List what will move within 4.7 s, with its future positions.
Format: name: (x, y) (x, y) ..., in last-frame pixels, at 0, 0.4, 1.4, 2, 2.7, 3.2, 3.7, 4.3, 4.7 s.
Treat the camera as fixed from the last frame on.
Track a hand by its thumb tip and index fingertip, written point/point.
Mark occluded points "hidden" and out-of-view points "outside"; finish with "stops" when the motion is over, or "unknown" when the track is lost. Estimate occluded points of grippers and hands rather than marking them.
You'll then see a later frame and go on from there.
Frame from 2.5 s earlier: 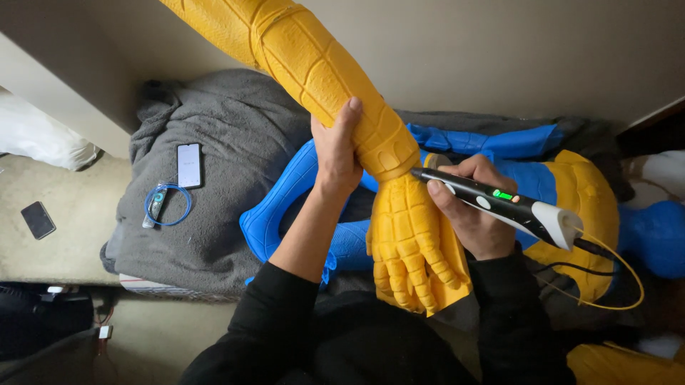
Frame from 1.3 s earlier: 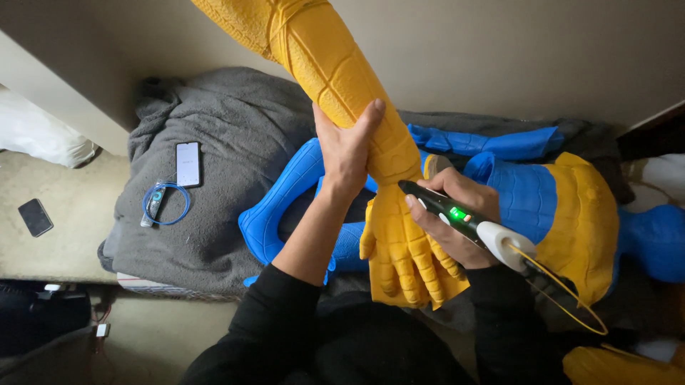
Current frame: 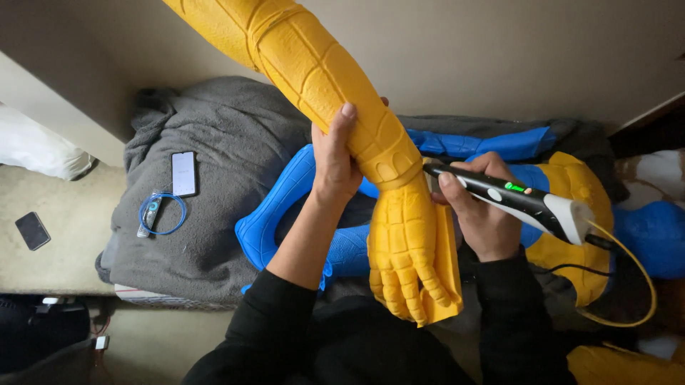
black and white 3D pen: (511, 198) (510, 205) (507, 218) (516, 212) (502, 227) (481, 233) (481, 233) (492, 233) (485, 236)
left hand: (349, 106)/(360, 91) (346, 108)/(361, 93) (354, 104)/(364, 90) (356, 104)/(370, 89) (363, 106)/(358, 89) (372, 105)/(354, 88) (375, 105)/(352, 86) (376, 109)/(357, 88) (382, 109)/(351, 87)
right hand: (445, 174)/(457, 177) (445, 178)/(458, 180) (437, 189)/(454, 186) (452, 182)/(465, 181) (437, 195)/(455, 194) (422, 202)/(438, 199) (421, 202)/(439, 201) (432, 198)/(451, 197) (426, 203)/(443, 203)

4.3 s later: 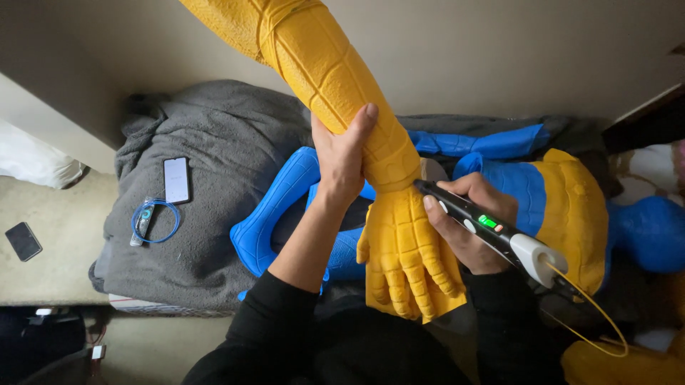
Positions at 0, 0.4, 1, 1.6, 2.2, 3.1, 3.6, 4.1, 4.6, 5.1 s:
black and white 3D pen: (486, 229) (479, 232) (462, 236) (492, 236) (509, 224) (507, 226) (512, 230) (515, 230) (505, 236) (496, 241)
left hand: (369, 109)/(349, 89) (374, 109)/(343, 88) (379, 109)/(346, 90) (366, 112)/(353, 90) (355, 114)/(362, 92) (342, 109)/(361, 91) (344, 110)/(362, 91) (345, 109)/(363, 91) (350, 111)/(363, 94) (353, 111)/(360, 94)
right hand: (426, 195)/(446, 194) (420, 201)/(438, 201) (407, 206)/(423, 202) (427, 206)/(444, 205) (442, 194)/(456, 194) (440, 197)/(456, 193) (445, 196)/(461, 192) (449, 196)/(462, 192) (435, 205)/(454, 200) (424, 211)/(442, 207)

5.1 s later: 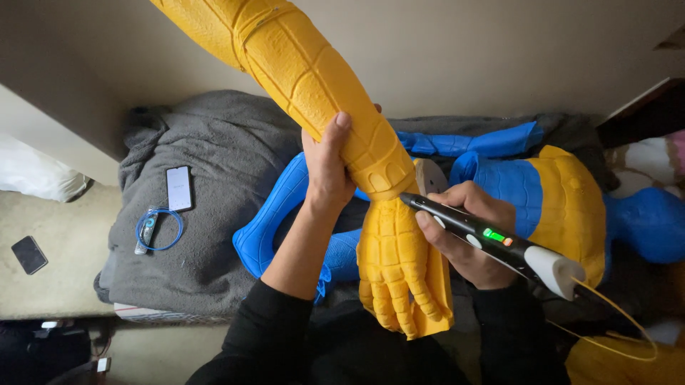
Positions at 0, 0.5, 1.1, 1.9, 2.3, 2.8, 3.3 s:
black and white 3D pen: (490, 240) (508, 228) (505, 221) (479, 236) (497, 230) (506, 218) (506, 226)
left hand: (344, 115)/(351, 98) (340, 120)/(352, 98) (331, 121)/(345, 98) (344, 121)/(350, 101) (339, 121)/(345, 97) (333, 123)/(344, 93) (331, 125)/(345, 92)
right hand: (418, 212)/(436, 207) (437, 203)/(455, 200) (436, 195)/(449, 192) (410, 210)/(428, 209) (426, 205)/(443, 204) (439, 194)/(451, 192) (438, 201)/(452, 194)

